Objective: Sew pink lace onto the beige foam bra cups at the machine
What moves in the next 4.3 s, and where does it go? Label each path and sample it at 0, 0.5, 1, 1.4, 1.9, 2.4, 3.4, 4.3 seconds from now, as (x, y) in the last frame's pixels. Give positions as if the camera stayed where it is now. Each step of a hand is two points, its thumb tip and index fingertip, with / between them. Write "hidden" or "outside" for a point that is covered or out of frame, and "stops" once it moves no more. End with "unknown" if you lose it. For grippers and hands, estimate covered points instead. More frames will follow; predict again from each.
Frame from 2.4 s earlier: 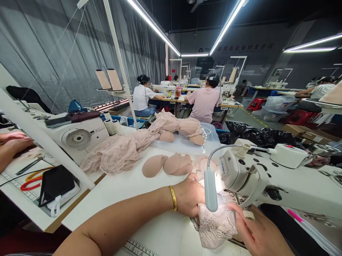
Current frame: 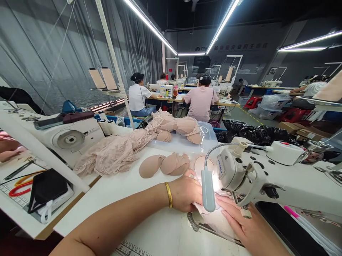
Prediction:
lace-covered bra cup: (216, 213) (216, 212) (217, 212) (217, 213) (217, 211) (215, 201) (203, 185) (198, 175)
lace-covered bra cup: (201, 165) (201, 165) (201, 165) (201, 165) (201, 165) (201, 165) (196, 163) (187, 145)
left hand: (196, 205)/(200, 207) (195, 204)/(198, 205) (196, 205)/(201, 205) (196, 206)/(202, 206) (197, 207)/(196, 206) (203, 226)/(197, 222) (194, 166)/(193, 164) (187, 140)/(182, 145)
right hand: (225, 213)/(216, 199) (226, 212)/(216, 198) (231, 210)/(225, 201) (230, 213)/(225, 201) (231, 214)/(225, 205) (221, 227)/(217, 231) (222, 213)/(215, 203) (221, 210)/(214, 202)

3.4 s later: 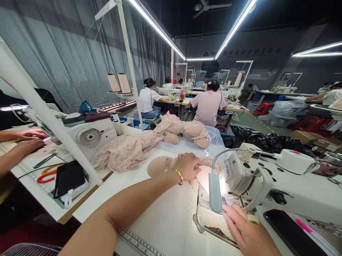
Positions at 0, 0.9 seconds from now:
lace-covered bra cup: (208, 188) (203, 177)
lace-covered bra cup: (203, 166) (194, 147)
left hand: (200, 168)/(199, 166) (195, 142)/(190, 147)

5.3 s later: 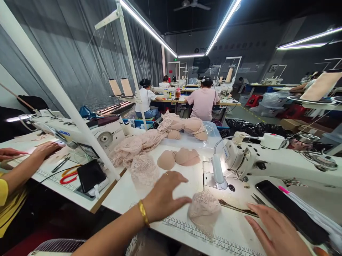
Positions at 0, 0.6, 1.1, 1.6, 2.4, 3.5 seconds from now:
pink lace piece: (205, 211) (203, 223) (205, 218) (199, 213) (199, 226) (196, 178)
beige foam bra cup: (167, 159) (167, 159) (167, 159) (167, 160) (205, 211) (203, 182)
left hand: (188, 199)/(185, 180) (209, 201)/(204, 201) (204, 199)/(194, 192) (174, 164)/(173, 159) (206, 197)/(198, 188) (203, 199)/(202, 196)
right hand: (248, 221)/(245, 206) (217, 207)/(212, 209) (219, 196)/(214, 205) (214, 194)/(210, 201) (218, 203)/(210, 200) (221, 193)/(210, 190)

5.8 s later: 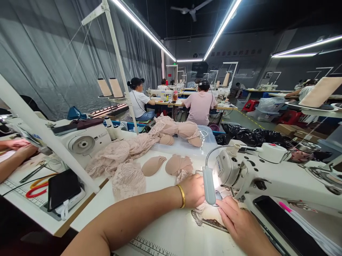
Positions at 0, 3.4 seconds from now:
pink lace piece: (203, 199) (213, 254)
beige foam bra cup: (206, 201) (214, 255)
left hand: (206, 196)/(202, 194) outside
right hand: (222, 209)/(213, 202) (220, 231)/(214, 232)

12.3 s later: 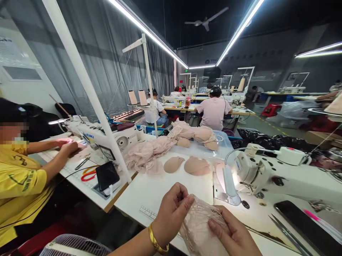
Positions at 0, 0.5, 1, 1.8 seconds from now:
pink lace piece: (202, 228) (201, 222) (201, 219) (199, 240)
beige foam bra cup: (197, 166) (197, 166) (199, 166) (209, 229)
left hand: (193, 195)/(186, 202) (189, 186)/(185, 189) (197, 161)/(196, 159) (215, 254)/(221, 222)

